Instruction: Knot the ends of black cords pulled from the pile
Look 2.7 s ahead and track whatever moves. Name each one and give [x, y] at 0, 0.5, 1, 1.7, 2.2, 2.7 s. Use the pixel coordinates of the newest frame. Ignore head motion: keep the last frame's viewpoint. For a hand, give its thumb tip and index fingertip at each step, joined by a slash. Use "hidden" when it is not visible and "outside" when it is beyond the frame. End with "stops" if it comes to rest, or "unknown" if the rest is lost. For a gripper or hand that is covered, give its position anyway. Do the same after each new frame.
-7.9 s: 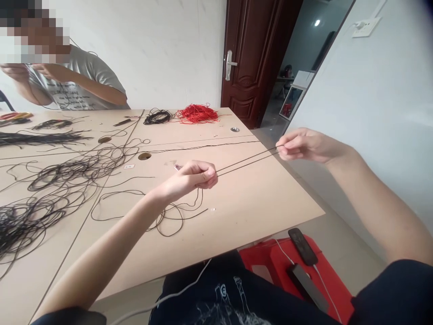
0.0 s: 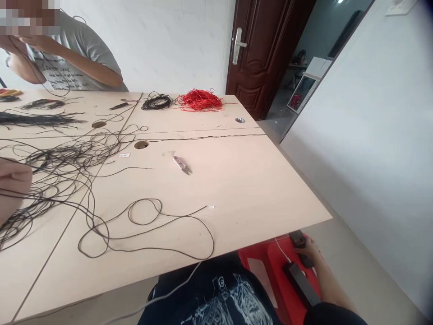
long black cord: hidden hidden [149, 216] [177, 206] [70, 22] [115, 197]

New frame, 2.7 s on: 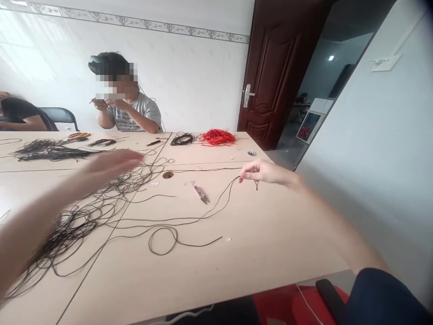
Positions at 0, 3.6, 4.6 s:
long black cord: [162, 221] [214, 199] [223, 212]
right hand: [241, 179]/[240, 185] [239, 188]/[234, 179] [216, 190]/[218, 192]

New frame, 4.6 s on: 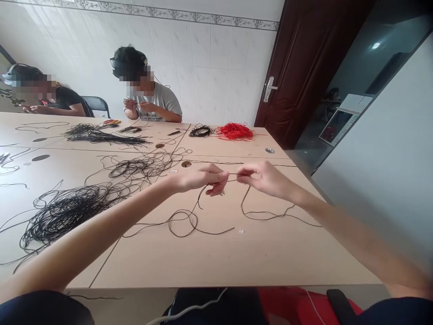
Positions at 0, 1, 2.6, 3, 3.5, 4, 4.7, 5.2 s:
long black cord: [244, 200] [244, 205] [266, 210] [260, 211] [266, 218] [246, 202] [276, 192] [273, 192]
left hand: [231, 175]/[213, 193] [234, 170]/[216, 190] [226, 164]/[209, 179] [224, 170]/[204, 187] [232, 179]/[213, 194] [222, 184]/[205, 203] [216, 165]/[214, 166] [220, 170]/[219, 169]
right hand: [238, 178]/[239, 182] [237, 183]/[238, 172] unknown

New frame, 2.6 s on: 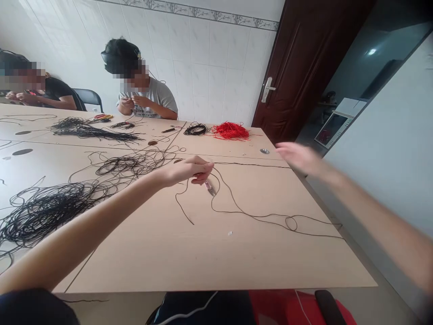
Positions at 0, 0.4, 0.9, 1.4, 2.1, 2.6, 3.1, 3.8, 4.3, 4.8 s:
long black cord: [254, 215] [247, 215] [252, 223] [234, 206] [265, 196] [261, 196] [273, 205] [276, 205] [276, 204] [270, 193]
left hand: [214, 165]/[196, 180] [211, 171]/[189, 189] [220, 181]/[200, 197] [210, 186]/[190, 205] [204, 166]/[203, 167] [208, 171]/[207, 170] [213, 177]/[213, 174] [209, 175]/[210, 170] [210, 175]/[208, 165] [194, 161]/[196, 165]

